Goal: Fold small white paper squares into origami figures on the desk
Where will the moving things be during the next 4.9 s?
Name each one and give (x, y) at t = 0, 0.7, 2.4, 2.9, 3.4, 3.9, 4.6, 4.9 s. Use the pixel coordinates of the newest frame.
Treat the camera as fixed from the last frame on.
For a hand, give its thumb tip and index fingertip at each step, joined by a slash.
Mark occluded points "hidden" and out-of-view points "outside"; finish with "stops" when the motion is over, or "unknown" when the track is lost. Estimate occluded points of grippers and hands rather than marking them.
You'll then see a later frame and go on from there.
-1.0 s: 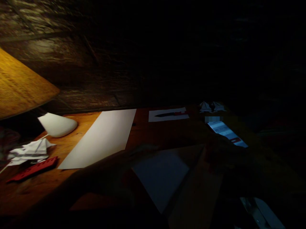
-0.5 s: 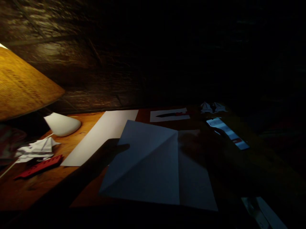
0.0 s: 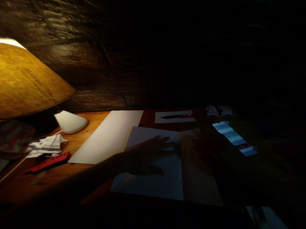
creased white paper sheet: (165, 167) (174, 181) (180, 175) (178, 174) (177, 175) (179, 174) (179, 179) (178, 180)
left hand: (163, 176)/(178, 155) (171, 169)/(182, 153) (155, 139)/(147, 127) (153, 137)/(147, 122) (152, 138)/(154, 134) (153, 152)/(156, 141) (170, 170)/(176, 143) (166, 160)/(170, 140)
right hand: (201, 154)/(192, 147) (187, 125)/(180, 121) unknown

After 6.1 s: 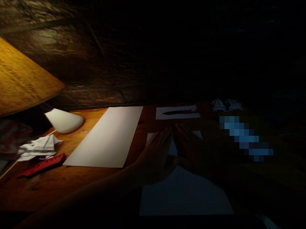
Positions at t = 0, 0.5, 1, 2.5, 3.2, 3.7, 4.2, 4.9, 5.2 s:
left hand: (176, 160)/(176, 134) (173, 165)/(175, 140) (174, 165)/(176, 138) (177, 163)/(179, 136) (175, 162)/(177, 138) (175, 161)/(177, 136) (178, 165)/(174, 138) (180, 162)/(172, 137) (182, 163)/(171, 136)
right hand: (173, 161)/(174, 131) (167, 170)/(169, 135) (168, 167)/(169, 136) (167, 160)/(178, 133) (172, 156)/(183, 134) (172, 156)/(181, 133) (172, 152)/(180, 134) (173, 153)/(175, 134) (173, 153)/(175, 134)

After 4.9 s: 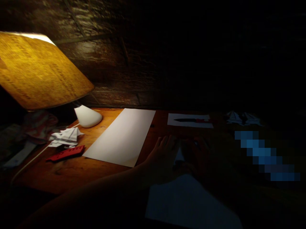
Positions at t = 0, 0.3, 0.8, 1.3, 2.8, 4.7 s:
creased white paper sheet: (187, 186) (186, 185) (185, 185) (185, 185) (173, 173) (172, 168)
left hand: (190, 171)/(183, 144) (193, 173)/(183, 143) (191, 172)/(183, 143) (193, 173)/(183, 142) (177, 166)/(191, 146) (183, 171)/(190, 148)
right hand: (182, 160)/(186, 141) (183, 160)/(187, 142) (184, 161)/(186, 141) (183, 161)/(187, 142) (208, 128)/(204, 119) unknown

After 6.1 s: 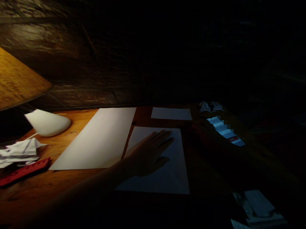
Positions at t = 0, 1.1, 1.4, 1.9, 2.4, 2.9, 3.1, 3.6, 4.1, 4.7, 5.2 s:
creased white paper sheet: (156, 159) (156, 160) (156, 160) (156, 161) (156, 161) (156, 161) (157, 163) (155, 164) (156, 165) stops
red-handled knife: hidden (186, 126) (185, 124) (180, 125) (177, 124) (176, 125) (175, 125) (169, 124) (169, 124) (157, 125) (160, 124)
left hand: (166, 159)/(174, 141) (166, 160)/(175, 141) (167, 161)/(174, 142) (167, 161)/(174, 142) (167, 161)/(175, 142) (158, 158)/(155, 138) (154, 162)/(152, 140) stops
right hand: (195, 131)/(190, 131) (186, 128)/(183, 129) (187, 127)/(184, 127) (181, 126)/(176, 127) (179, 126)/(172, 126) (180, 127)/(172, 127) (180, 127)/(171, 127) (174, 127)/(164, 127) (174, 125)/(166, 125) (159, 131)/(154, 129) (163, 128)/(158, 127)

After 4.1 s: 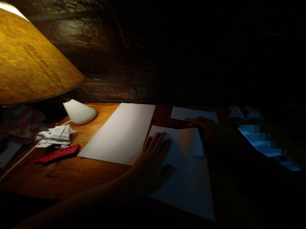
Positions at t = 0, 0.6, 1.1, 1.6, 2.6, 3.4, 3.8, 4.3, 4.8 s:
creased white paper sheet: (177, 170) (178, 171) (178, 172) (177, 172) (183, 170) (183, 170) (183, 170) (181, 169) (174, 163)
red-handled knife: (190, 126) (178, 126) (181, 125) (178, 124) (197, 112) (193, 113) (193, 113) (193, 113) (203, 110)
white paper strip offcut: hidden hidden hidden hidden (193, 155) (198, 150) (201, 146) (208, 151) (183, 122)
left hand: (172, 167)/(172, 143) (173, 167)/(173, 141) (173, 167)/(172, 142) (173, 167)/(174, 145) (169, 165)/(180, 150) (172, 165)/(181, 151) (178, 156)/(178, 141) (181, 154)/(180, 139) (171, 114)/(167, 113)
right hand: (196, 128)/(187, 127) (180, 132)/(174, 130) (184, 130)/(178, 128) (190, 125)/(184, 124) (206, 114)/(201, 112) (196, 134)/(204, 136) (200, 128)/(194, 121) (201, 135)/(194, 129) (205, 116)/(203, 114)

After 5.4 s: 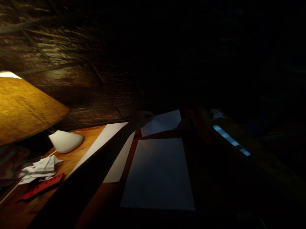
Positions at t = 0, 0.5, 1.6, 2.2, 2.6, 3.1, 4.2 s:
creased white paper sheet: (159, 172) (159, 172) (166, 175) (168, 175) (170, 180) (175, 176) (167, 162)
red-handled knife: (186, 114) (186, 113) (171, 123) stops
white paper strip offcut: (162, 123) (171, 126) (162, 127) stops
left hand: (154, 118)/(155, 119) (157, 117)/(159, 115) (160, 166)/(164, 149) (148, 149)/(148, 141) (147, 145)/(145, 139) (148, 147)/(145, 146) (139, 138)/(137, 142)
right hand: (191, 112)/(190, 110) (189, 114)/(189, 111) (178, 124)/(175, 119) (178, 143)/(178, 138) (174, 147)/(172, 140) (172, 140)/(175, 138) (173, 126)/(175, 131)

